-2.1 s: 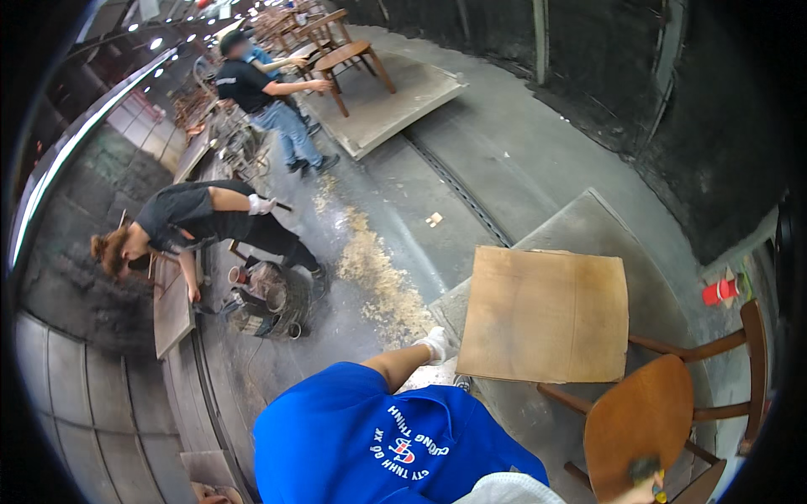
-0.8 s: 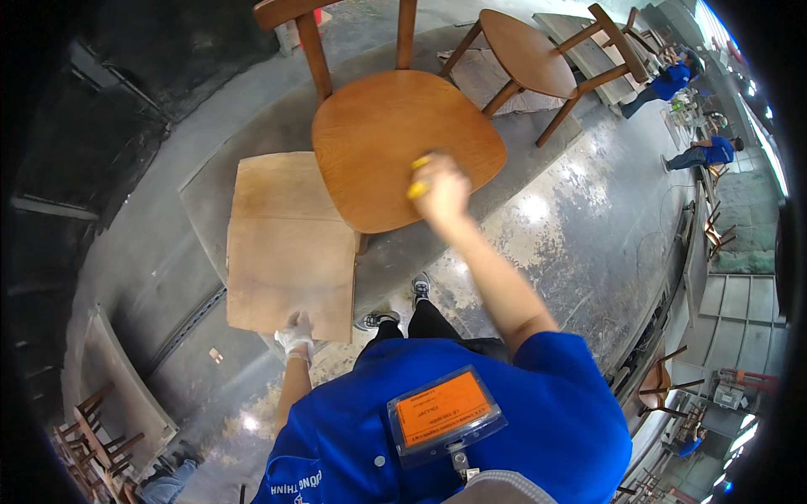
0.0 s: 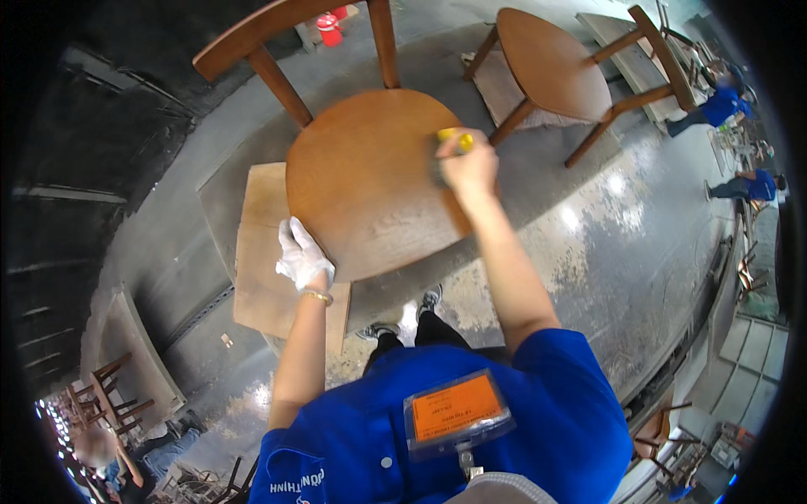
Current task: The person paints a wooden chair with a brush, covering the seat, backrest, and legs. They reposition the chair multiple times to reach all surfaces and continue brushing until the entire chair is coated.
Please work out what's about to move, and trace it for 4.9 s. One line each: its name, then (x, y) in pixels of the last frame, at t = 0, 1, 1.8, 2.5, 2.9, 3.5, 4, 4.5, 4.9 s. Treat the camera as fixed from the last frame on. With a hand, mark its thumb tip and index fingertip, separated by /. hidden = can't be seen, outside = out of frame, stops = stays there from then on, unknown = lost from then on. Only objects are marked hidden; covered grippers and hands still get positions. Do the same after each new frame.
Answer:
wooden chair: (378, 179) (402, 167) (391, 161) (400, 153) stops
yellow-handled paintbrush: (454, 144) (325, 145) (400, 60) (265, 25) (416, 57) (337, 62) (320, 122) outside outside
left hand: (296, 223)/(284, 227) (314, 208)/(296, 212) (318, 206)/(299, 211) (324, 204)/(305, 208) (325, 204)/(309, 208) stops
right hand: (438, 149)/(437, 150) (328, 150)/(328, 145) (388, 62)/(392, 60) (256, 37)/(265, 36) (420, 60)/(424, 61) (346, 74)/(351, 71) (323, 117)/(318, 117) outside outside

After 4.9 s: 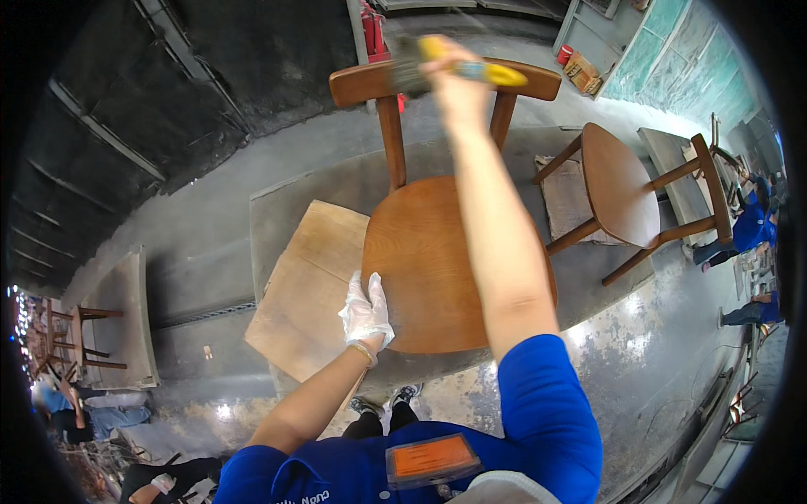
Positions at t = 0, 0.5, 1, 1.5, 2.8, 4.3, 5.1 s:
wooden chair: (448, 252) (452, 251) (450, 254) (455, 252) (455, 255) (495, 243) (499, 212)
yellow-handled paintbrush: (451, 66) (493, 182) (401, 181) (486, 200) (524, 247) (554, 428) (593, 249)
left hand: (376, 279)/(357, 275) (380, 279)/(359, 275) (383, 280)/(361, 273) (384, 278)/(360, 272) (286, 365)/(273, 351) (429, 300)/(414, 297) (438, 290)/(423, 278)
right hand: (430, 68)/(437, 69) (492, 193)/(493, 192) (398, 187)/(402, 188) (478, 204)/(476, 203) (513, 241)/(517, 238) (563, 418)/(560, 419) (590, 247)/(598, 258)

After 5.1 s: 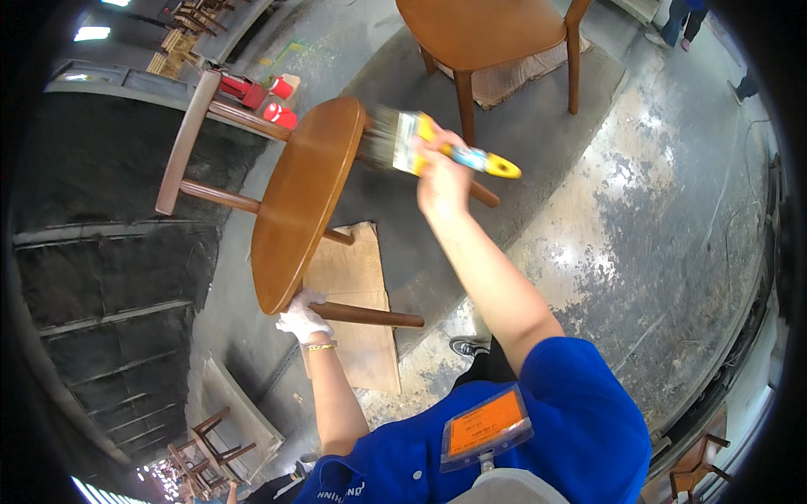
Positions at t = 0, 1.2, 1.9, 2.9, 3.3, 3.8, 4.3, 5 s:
wooden chair: (309, 202) (272, 185) (264, 203) (288, 194) (279, 200) (281, 204) (318, 211) (401, 233)
yellow-handled paintbrush: (431, 146) (455, 162) (299, 207) (327, 280) (425, 298) (433, 315) (477, 280) (592, 321)
left hand: (313, 295)/(298, 293) (263, 264)/(267, 267) (271, 261)/(273, 266) (253, 266)/(262, 261) (243, 256)/(258, 250) (244, 256)/(262, 249) (292, 284)/(302, 263) (344, 306)/(370, 285)
right hand: (427, 147)/(447, 149) (443, 156)/(445, 163) (285, 206)/(284, 210) (315, 283)/(333, 284) (414, 291)/(415, 292) (415, 302)/(423, 302) (467, 273)/(474, 271) (593, 316)/(598, 314)

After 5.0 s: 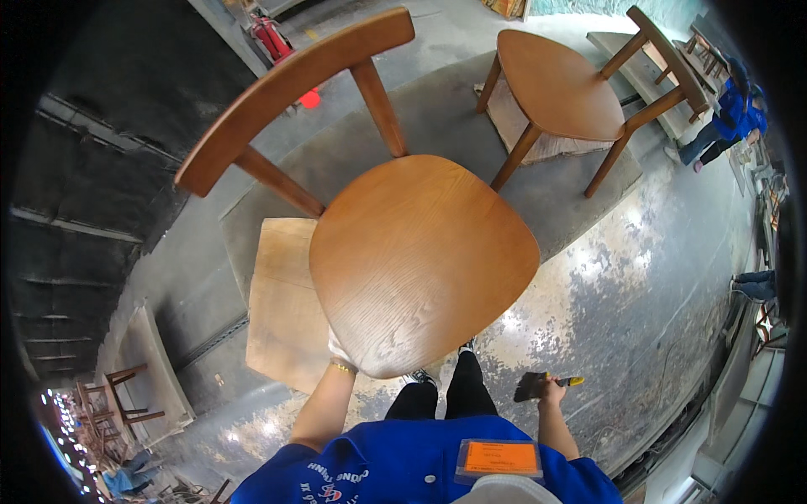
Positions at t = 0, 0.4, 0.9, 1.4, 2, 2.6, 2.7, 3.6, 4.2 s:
wooden chair: (416, 252) (424, 272) (412, 252) (391, 222) (401, 208) (373, 178) (365, 176) (344, 166) (331, 164)
yellow-handled paintbrush: (546, 384) (579, 392) (574, 368) (569, 350) (545, 343) (508, 214) (508, 235) (503, 243) (333, 235)
left hand: (328, 306)/(361, 292) (373, 277)/(392, 269) (376, 271)/(389, 264) (357, 284)/(368, 276) (263, 273)/(279, 289) (207, 196)/(212, 218) (202, 188)/(205, 204) (200, 165)/(200, 184) (198, 163)/(199, 178)
right hand: (547, 379)/(553, 378) (574, 390)/(580, 386) (576, 363)/(578, 359) (566, 346)/(566, 341) (542, 342)/(543, 339) (505, 220)/(519, 230) (504, 236)/(516, 244) (494, 229)/(495, 235) (319, 218)/(318, 226)

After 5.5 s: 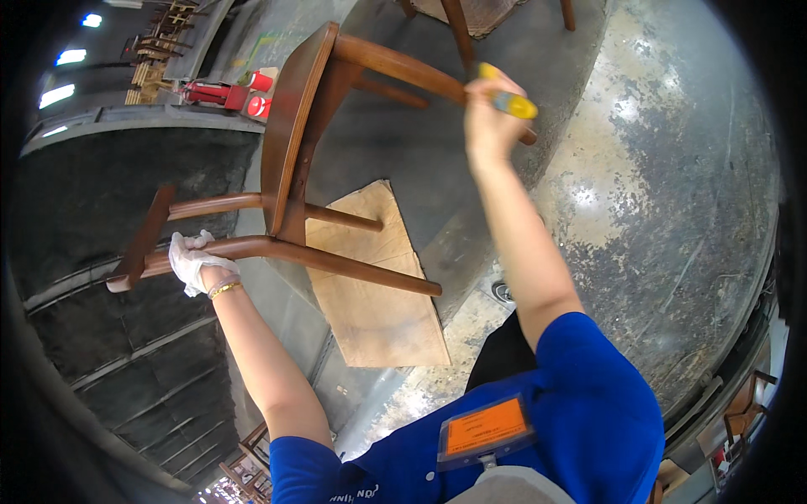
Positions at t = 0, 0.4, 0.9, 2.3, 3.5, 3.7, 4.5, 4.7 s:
wooden chair: (300, 145) (307, 130) (319, 158) (359, 148) (324, 122) (310, 118) (290, 120) (292, 115)
yellow-handled paintbrush: (499, 93) (558, 141) (617, 152) (631, 176) (580, 180) (562, 154) (341, 160) (338, 145)
left hand: (178, 234)/(184, 244) (179, 237)/(192, 254) (263, 287)/(285, 288) (270, 253)/(285, 256) (189, 187)/(208, 204) (181, 161)/(187, 174) (177, 140)/(178, 148) (177, 141)/(180, 146)
right hand: (487, 89)/(486, 93) (548, 127)/(559, 129) (609, 142)/(616, 145) (620, 164)/(630, 163) (562, 166)/(571, 167) (541, 148)/(546, 148) (314, 174)/(313, 172) (321, 184)/(318, 184)

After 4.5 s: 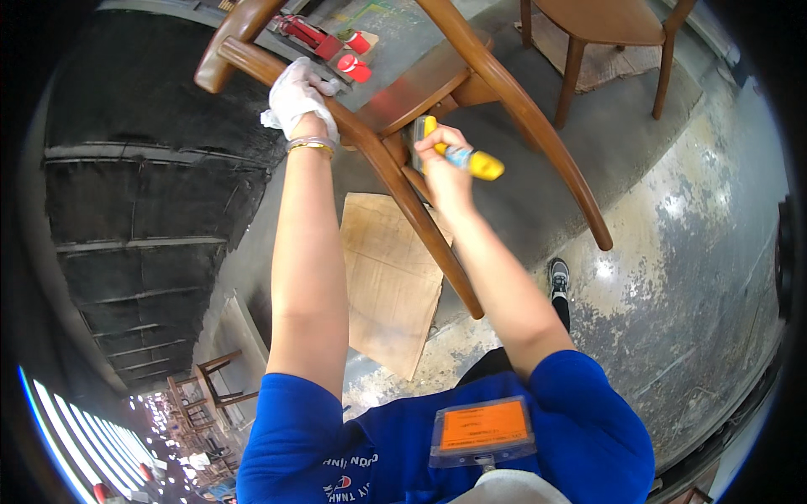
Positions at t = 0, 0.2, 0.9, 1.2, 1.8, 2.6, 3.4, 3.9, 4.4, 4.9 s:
wooden chair: (416, 94) (420, 91) (420, 106) (420, 105) (423, 105) (439, 94) (431, 100) (430, 105) (419, 121) (395, 131)
yellow-handled paintbrush: (448, 149) (459, 136) (422, 217) (483, 308) outside (603, 114) outside outside (232, 30) (454, 241)
left hand: (306, 59)/(304, 67) (307, 59)/(307, 66) (309, 66)/(311, 76) (317, 72)/(325, 83) (321, 86)/(337, 107) (319, 106)/(332, 125) (336, 101)/(342, 117) (362, 92)/(362, 103) (375, 87)/(370, 89) (274, 86)/(342, 77)
right hand: (418, 149)/(421, 147) (429, 160)/(429, 158) (427, 242)/(416, 231) (496, 310)/(490, 310) outside (580, 110)/(583, 99) outside outside (233, 42)/(207, 58) (450, 249)/(454, 249)

